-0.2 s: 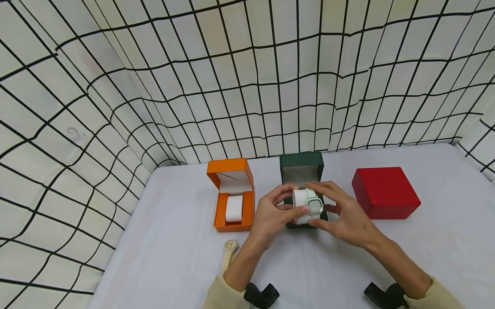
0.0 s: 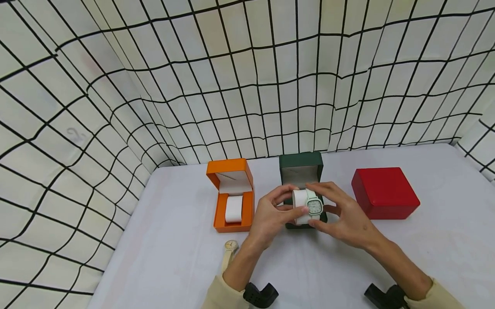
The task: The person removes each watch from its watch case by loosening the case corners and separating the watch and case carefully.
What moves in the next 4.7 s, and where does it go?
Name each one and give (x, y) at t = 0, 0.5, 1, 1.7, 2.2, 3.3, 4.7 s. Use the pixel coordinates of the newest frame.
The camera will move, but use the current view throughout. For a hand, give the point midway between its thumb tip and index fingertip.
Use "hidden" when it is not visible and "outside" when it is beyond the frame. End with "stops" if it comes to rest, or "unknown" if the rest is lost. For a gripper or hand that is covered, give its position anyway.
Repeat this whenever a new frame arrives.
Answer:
white watch cushion: (302, 207) (303, 206) (303, 206) (304, 208) (304, 205) (303, 201) (298, 197)
left hand: (292, 199) (292, 197) (293, 197) (294, 198) (293, 194) (293, 192) (285, 187)
right hand: (298, 204) (300, 203) (300, 203) (301, 202) (301, 194) (308, 195) (307, 207)

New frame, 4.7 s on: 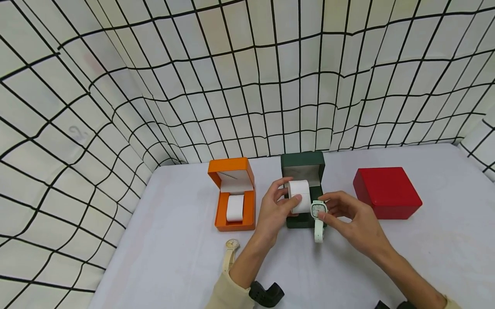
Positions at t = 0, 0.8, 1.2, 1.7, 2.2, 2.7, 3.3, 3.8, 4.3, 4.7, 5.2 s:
mint green wristwatch: (319, 215) (316, 223) (314, 229) (311, 238) (311, 244) (308, 252) stops
right hand: (309, 206) (305, 216) (303, 221) (301, 230) (299, 236) (298, 243) (296, 244) (297, 244) (301, 239) (308, 218) (305, 209)

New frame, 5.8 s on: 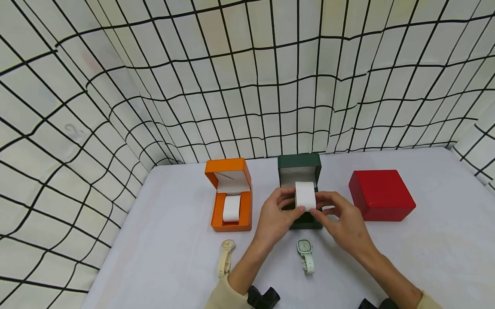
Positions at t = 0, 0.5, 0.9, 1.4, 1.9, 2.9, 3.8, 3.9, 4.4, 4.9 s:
white watch cushion: (306, 197) (303, 195) (303, 199) (303, 201) (302, 203) stops
left hand: (290, 198) (288, 199) (288, 199) (288, 202) (287, 203) (286, 206) (286, 207) (286, 207) (286, 207) (295, 199)
right hand: (304, 204) (302, 203) (301, 203) (300, 204) (299, 205) (298, 208) (298, 208) (298, 208) (298, 209) (317, 199)

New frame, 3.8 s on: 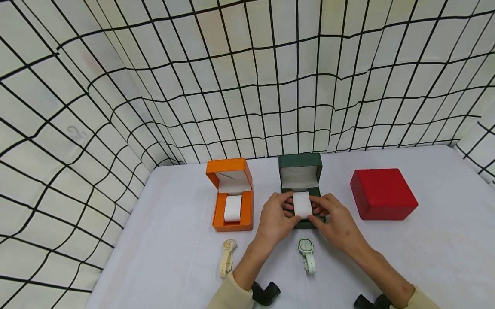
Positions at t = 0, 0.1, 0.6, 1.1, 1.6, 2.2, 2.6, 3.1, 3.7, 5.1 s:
left hand: (287, 206) (287, 206) (287, 207) (296, 198) (314, 200) (330, 202) (338, 207) (347, 212) (353, 216) (363, 208)
right hand: (299, 207) (299, 207) (299, 208) (318, 198) (350, 183) (368, 183) (374, 186) (374, 189) (377, 193) (380, 193)

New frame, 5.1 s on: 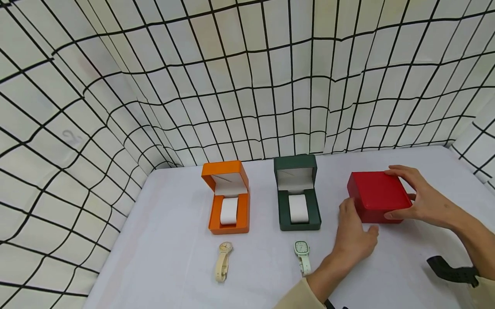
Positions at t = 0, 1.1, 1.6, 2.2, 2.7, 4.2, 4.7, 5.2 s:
left hand: (359, 210) (357, 202) stops
right hand: (375, 194) (376, 194) (375, 192) (375, 188) (375, 184) (374, 171) (374, 168) (372, 163)

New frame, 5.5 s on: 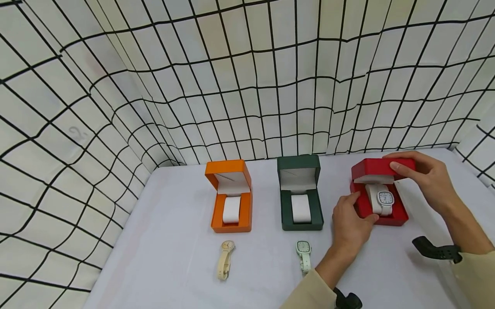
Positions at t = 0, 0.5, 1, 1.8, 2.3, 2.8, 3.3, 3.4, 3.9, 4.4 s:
right hand: (380, 162) (381, 158) (385, 154) (389, 180) (371, 193) (371, 198) stops

